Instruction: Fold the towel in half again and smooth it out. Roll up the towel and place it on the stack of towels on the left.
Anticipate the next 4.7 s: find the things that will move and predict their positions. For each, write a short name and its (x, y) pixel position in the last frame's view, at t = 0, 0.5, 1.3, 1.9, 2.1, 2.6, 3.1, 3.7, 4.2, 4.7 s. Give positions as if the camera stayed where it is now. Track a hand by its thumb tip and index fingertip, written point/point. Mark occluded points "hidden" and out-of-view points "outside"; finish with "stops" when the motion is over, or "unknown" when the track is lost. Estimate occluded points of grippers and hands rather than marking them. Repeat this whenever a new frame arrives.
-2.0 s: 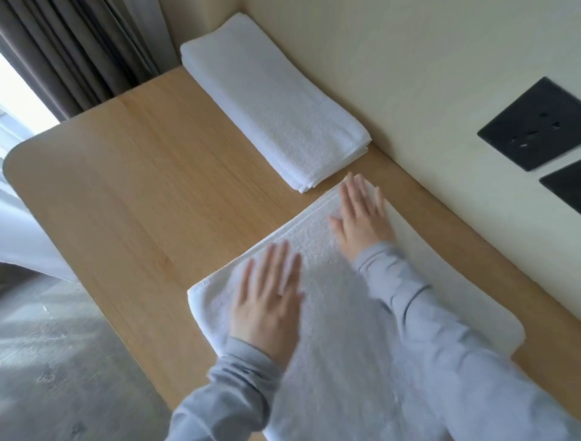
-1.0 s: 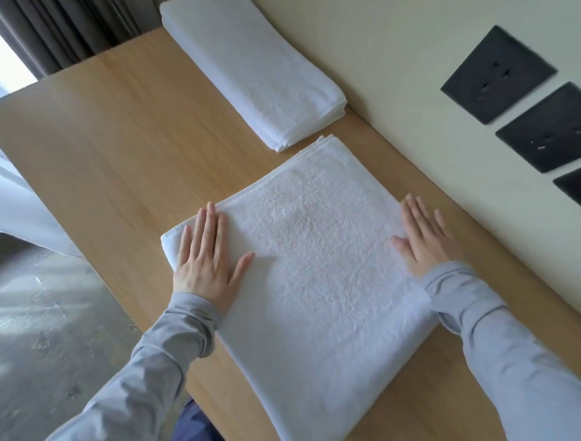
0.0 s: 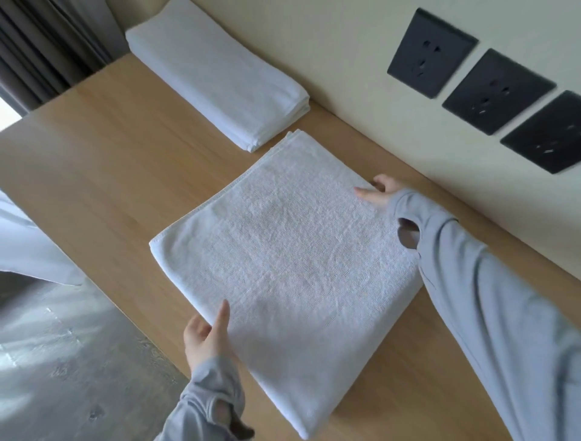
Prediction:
plain white towel: (292, 271) (354, 301) (359, 323) (353, 344) (356, 383) (368, 302) (363, 303) (373, 303) stops
left hand: (227, 299)/(223, 310) (271, 230)/(261, 234) (279, 385)/(301, 324) (240, 354)/(272, 325) (239, 353)/(261, 324) (340, 189)/(316, 208) (386, 240)/(375, 208) (349, 263)/(354, 221) (361, 280)/(367, 240) (291, 290)/(289, 237)
right hand: (353, 187)/(368, 185) (461, 300)/(459, 306) (369, 432)/(402, 387) outside outside (491, 321)/(498, 325) (488, 311)/(503, 319) (445, 321)/(473, 296) (434, 315)/(459, 289) (458, 380)/(506, 371)

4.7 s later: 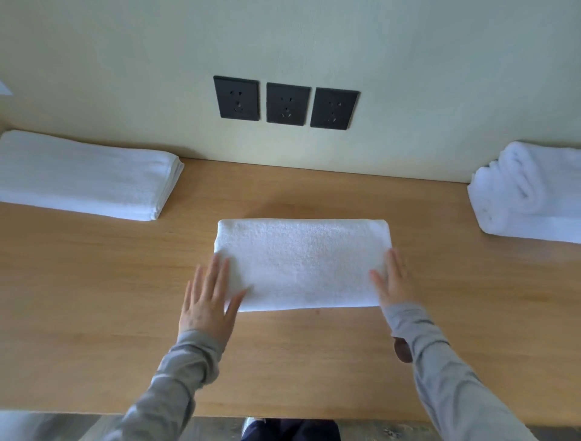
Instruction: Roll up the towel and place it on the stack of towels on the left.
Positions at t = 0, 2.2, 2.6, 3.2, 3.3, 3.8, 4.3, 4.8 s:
plain white towel: (303, 264) (31, 97) (60, 157) (62, 159) (63, 160) (48, 156) (12, 142) (12, 142)
left hand: (244, 288)/(221, 255) outside outside/(8, 166) outside outside outside outside (0, 129)/(2, 113)

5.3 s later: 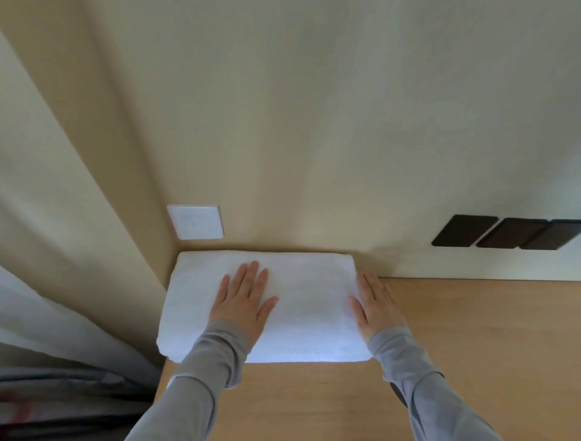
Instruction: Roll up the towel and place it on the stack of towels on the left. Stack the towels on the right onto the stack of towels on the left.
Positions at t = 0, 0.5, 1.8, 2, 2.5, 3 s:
left hand: (274, 300)/(265, 262) (539, 257)/(526, 206) outside outside outside outside
right hand: (352, 292)/(360, 267) outside outside outside outside outside

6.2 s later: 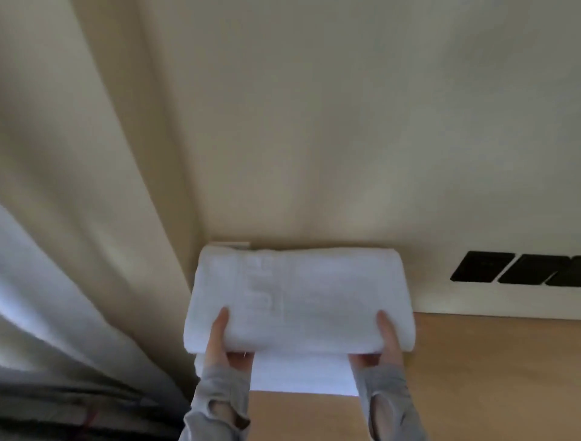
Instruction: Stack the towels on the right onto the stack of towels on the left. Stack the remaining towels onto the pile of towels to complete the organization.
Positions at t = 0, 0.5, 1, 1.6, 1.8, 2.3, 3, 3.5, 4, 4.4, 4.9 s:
white towel embossed HO: (300, 300) (295, 310) (295, 313) (306, 308) stops
left hand: (233, 304)/(236, 307) (200, 302)/(206, 314) (211, 296)/(207, 310) (269, 297)/(264, 266) (270, 296)/(265, 267) (293, 263)/(285, 236) outside unknown
right hand: (373, 309)/(370, 303) (381, 299)/(387, 325) (371, 297)/(379, 305) (324, 295)/(330, 268) (333, 296)/(341, 269) (354, 259)/(362, 236) outside unknown

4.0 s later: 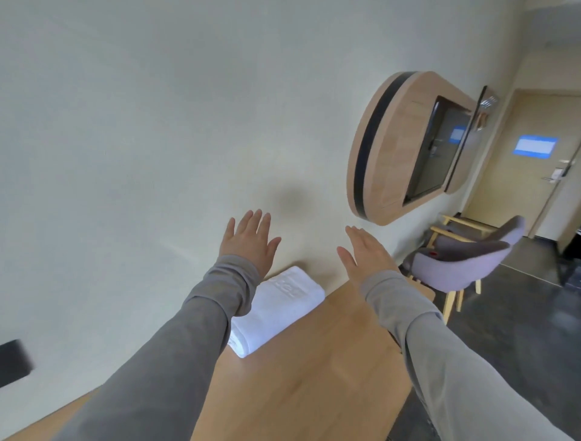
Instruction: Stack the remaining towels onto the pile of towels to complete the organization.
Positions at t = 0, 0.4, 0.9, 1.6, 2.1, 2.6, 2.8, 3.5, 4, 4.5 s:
white towel embossed otel: (275, 309) (275, 309) (275, 309) (276, 301) (279, 299) (240, 293) (179, 320) hidden hidden hidden
left hand: (275, 234)/(266, 208) (261, 239)/(249, 218) (277, 274)/(260, 266) (256, 315)/(259, 336) unknown
right hand: (340, 245)/(347, 224) (306, 233)/(307, 216) (310, 266)/(306, 255) (305, 295)/(303, 307) (301, 287)/(301, 289) (265, 271)/(260, 277) (221, 286)/(212, 291) unknown

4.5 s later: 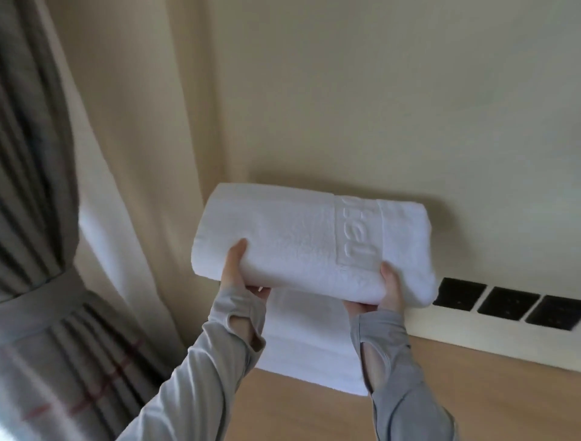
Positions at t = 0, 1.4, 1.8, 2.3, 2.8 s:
white towel embossed otel: (313, 244) (294, 279) (300, 282) (289, 280) (289, 280)
left hand: (250, 240)/(249, 252) (231, 245)/(217, 251) (236, 240)/(226, 242) (273, 253)/(273, 232) (258, 252)/(263, 232)
right hand: (376, 259)/(362, 258) (382, 263)/(381, 280) (382, 258)/(384, 268) (314, 262)/(322, 244) (333, 268)/(344, 251)

